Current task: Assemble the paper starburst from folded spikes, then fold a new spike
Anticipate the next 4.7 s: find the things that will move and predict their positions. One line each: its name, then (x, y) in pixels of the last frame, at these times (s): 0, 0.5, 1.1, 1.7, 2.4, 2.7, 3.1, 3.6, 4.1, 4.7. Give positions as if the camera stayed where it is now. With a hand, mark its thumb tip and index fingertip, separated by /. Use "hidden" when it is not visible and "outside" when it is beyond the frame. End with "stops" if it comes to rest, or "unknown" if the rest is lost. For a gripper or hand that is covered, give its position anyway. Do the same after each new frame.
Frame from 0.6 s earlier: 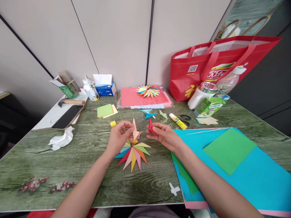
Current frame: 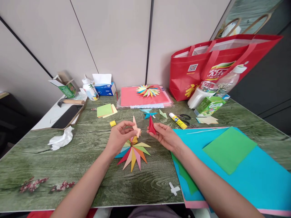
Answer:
red folded paper spike: (151, 127) (148, 126) (149, 127) (147, 126) (148, 126) (146, 127) (145, 129) (144, 130) (145, 129) (146, 131)
left hand: (138, 132)/(134, 126) (138, 131)/(135, 125) (138, 132)/(135, 126) (141, 135)/(138, 127) (141, 135)/(138, 128) (141, 135)/(139, 129) (141, 135)/(140, 129) (142, 136)/(141, 130) (142, 136)/(140, 130) (141, 134)/(142, 132)
right hand: (154, 126)/(152, 126) (152, 127)/(147, 124) (154, 125)/(150, 122) (152, 128)/(150, 126) (150, 133)/(150, 129) (148, 133)/(148, 130) (145, 137)/(145, 131) (145, 138)/(144, 132) (144, 138)/(145, 133) (148, 136)/(147, 129)

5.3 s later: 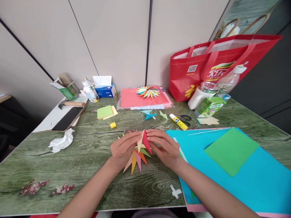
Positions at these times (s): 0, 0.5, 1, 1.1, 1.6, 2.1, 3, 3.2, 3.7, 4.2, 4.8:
peach folded paper spike: (140, 142) (142, 144) (142, 139) (141, 132) (140, 132) (140, 133) (138, 134) (137, 132) (136, 135) (129, 127) (128, 126)
red folded paper spike: (146, 142) (148, 141) (149, 137) (148, 132) (145, 132) (145, 132) (143, 132) (142, 131) (142, 135) (134, 126) (133, 126)
yellow glue stick: (179, 122) (179, 122) (179, 122) (179, 122) (179, 122) (179, 122) (179, 122) (179, 122) (179, 122) (179, 122) (171, 114)
left hand: (135, 140)/(144, 139) (137, 143)/(145, 141) (141, 140)/(145, 138) (142, 137)/(143, 134) (143, 136)/(142, 134) (143, 136)/(141, 136) (143, 136)/(141, 137) (144, 136)/(141, 137) (146, 140)/(143, 144) (137, 130)/(136, 132) (133, 127)/(135, 131)
right hand: (151, 143)/(146, 140) (152, 144)/(148, 140) (151, 140)/(146, 135) (148, 138)/(145, 132) (145, 140)/(142, 133) (145, 140)/(143, 134) (144, 140)/(143, 137) (142, 141)/(143, 138) (142, 144)/(147, 145) (158, 127)/(154, 126) (170, 118)/(170, 113)

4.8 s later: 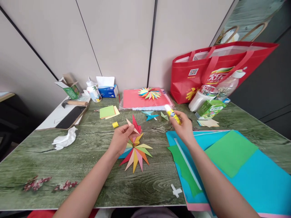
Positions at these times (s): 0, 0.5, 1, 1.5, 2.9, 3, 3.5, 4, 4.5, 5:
yellow glue stick: (172, 114) (153, 131) (154, 132) (154, 133) (155, 131) (157, 130) (155, 131) (155, 132) (158, 133) (158, 134)
left hand: (136, 126)/(138, 130) (137, 127)/(138, 130) (138, 128)/(137, 132) (139, 130)/(139, 133) (139, 130)/(139, 134) (140, 130)/(139, 133) (140, 129)/(138, 133) (137, 133)/(137, 129) (136, 134)/(137, 129) (139, 130)/(138, 131)
right hand: (171, 119)/(172, 114) (151, 134)/(149, 129) (151, 134)/(149, 129) (151, 134)/(149, 131) (154, 136)/(151, 129) (154, 134)/(153, 128) (152, 132)/(152, 131) (150, 135)/(152, 132) (154, 138)/(153, 134) (151, 137)/(153, 132)

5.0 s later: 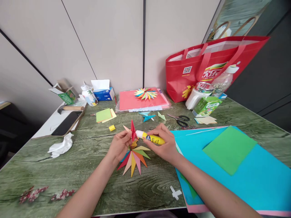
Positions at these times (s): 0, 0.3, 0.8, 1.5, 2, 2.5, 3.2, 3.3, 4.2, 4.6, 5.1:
peach folded paper spike: (127, 130) (130, 132) (124, 128) (126, 129) (120, 126) (119, 125) (120, 126) (121, 126) (128, 130) stops
red folded paper spike: (133, 130) (135, 130) (129, 126) (132, 129) (125, 125) (123, 123) (126, 125) (126, 125) (133, 131) stops
bright blue folded paper spike: (148, 117) (148, 117) (148, 117) (148, 117) (148, 117) (148, 117) (148, 117) (148, 117) (148, 117) (146, 119) (145, 122)
light green folded paper spike: (161, 116) (161, 116) (161, 116) (159, 116) (162, 110) (144, 124) (146, 126) (146, 126) (143, 134) stops
yellow glue stick: (150, 137) (148, 136) (161, 124) (167, 123) stops
left hand: (135, 133)/(134, 135) (137, 134)/(136, 137) (130, 128)/(131, 131) (132, 130)/(132, 133) (126, 126)/(126, 128) (124, 125)/(124, 129) (126, 126)/(126, 129) (126, 127)/(126, 129) (134, 132)/(133, 135) stops
right hand: (147, 139)/(148, 135) (151, 134)/(153, 131) (163, 125)/(162, 122) (160, 121)/(160, 115) (164, 118)/(163, 111) (152, 128)/(152, 128) (152, 130)/(150, 127) (152, 128)/(150, 127) (149, 133)/(148, 134) (152, 124)/(148, 119) (144, 120)/(147, 122)

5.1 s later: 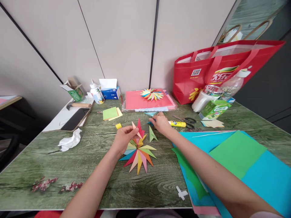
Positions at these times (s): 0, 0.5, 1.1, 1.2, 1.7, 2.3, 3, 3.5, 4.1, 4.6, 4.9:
peach folded paper spike: (135, 128) (135, 128) (140, 130) (140, 131) (141, 131) (141, 131) (142, 132) stops
red folded paper spike: (140, 128) (140, 129) (145, 131) stops
bright blue folded paper spike: (151, 122) (158, 118) (156, 128) (156, 127) (155, 128) (153, 129) (152, 130) (153, 131) stops
left hand: (141, 129)/(140, 132) (141, 130)/(141, 133) (146, 132)/(144, 135) (147, 134)/(145, 136) (148, 136)/(147, 137) (148, 136)/(146, 137) (149, 137)/(147, 138) (149, 137)/(147, 139) stops
right hand: (150, 119)/(152, 121) (158, 118)/(158, 117) (154, 136)/(152, 131) (154, 136)/(153, 132) (152, 137)/(153, 133) (153, 135)/(148, 134) (151, 138)/(150, 134) (151, 139)/(152, 136) (150, 140)/(152, 138) (150, 139)/(153, 138) (150, 141)/(152, 141)

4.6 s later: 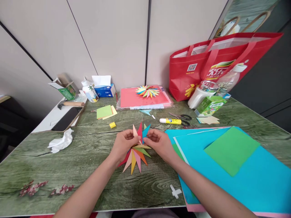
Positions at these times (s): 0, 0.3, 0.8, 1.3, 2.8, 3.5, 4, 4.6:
peach folded paper spike: (135, 132) (134, 133) (134, 133) (135, 134) (121, 127) (122, 128) stops
red folded paper spike: (140, 131) (139, 131) (139, 131) (139, 132) (125, 123) (126, 124) (129, 126) (129, 125)
bright blue folded paper spike: (145, 132) (145, 132) (145, 133) (145, 132) (131, 124) (131, 125) (134, 127) (134, 126)
yellow glue stick: (170, 121) (170, 121) (170, 121) (170, 121) (171, 122) (148, 129) (147, 131) (147, 132)
left hand: (143, 137)/(141, 138) (143, 138)/(140, 140) (143, 138)/(140, 140) (144, 139)/(139, 140) (132, 129)/(128, 131) (132, 129)/(129, 131) (134, 131)/(130, 135) (135, 131)/(132, 134)
right hand: (143, 139)/(146, 137) (143, 141)/(145, 141) (142, 142)/(143, 140) (141, 143)/(145, 139) (161, 127)/(157, 124) (150, 133)/(147, 125) (150, 135)/(146, 127) (152, 135)/(145, 131)

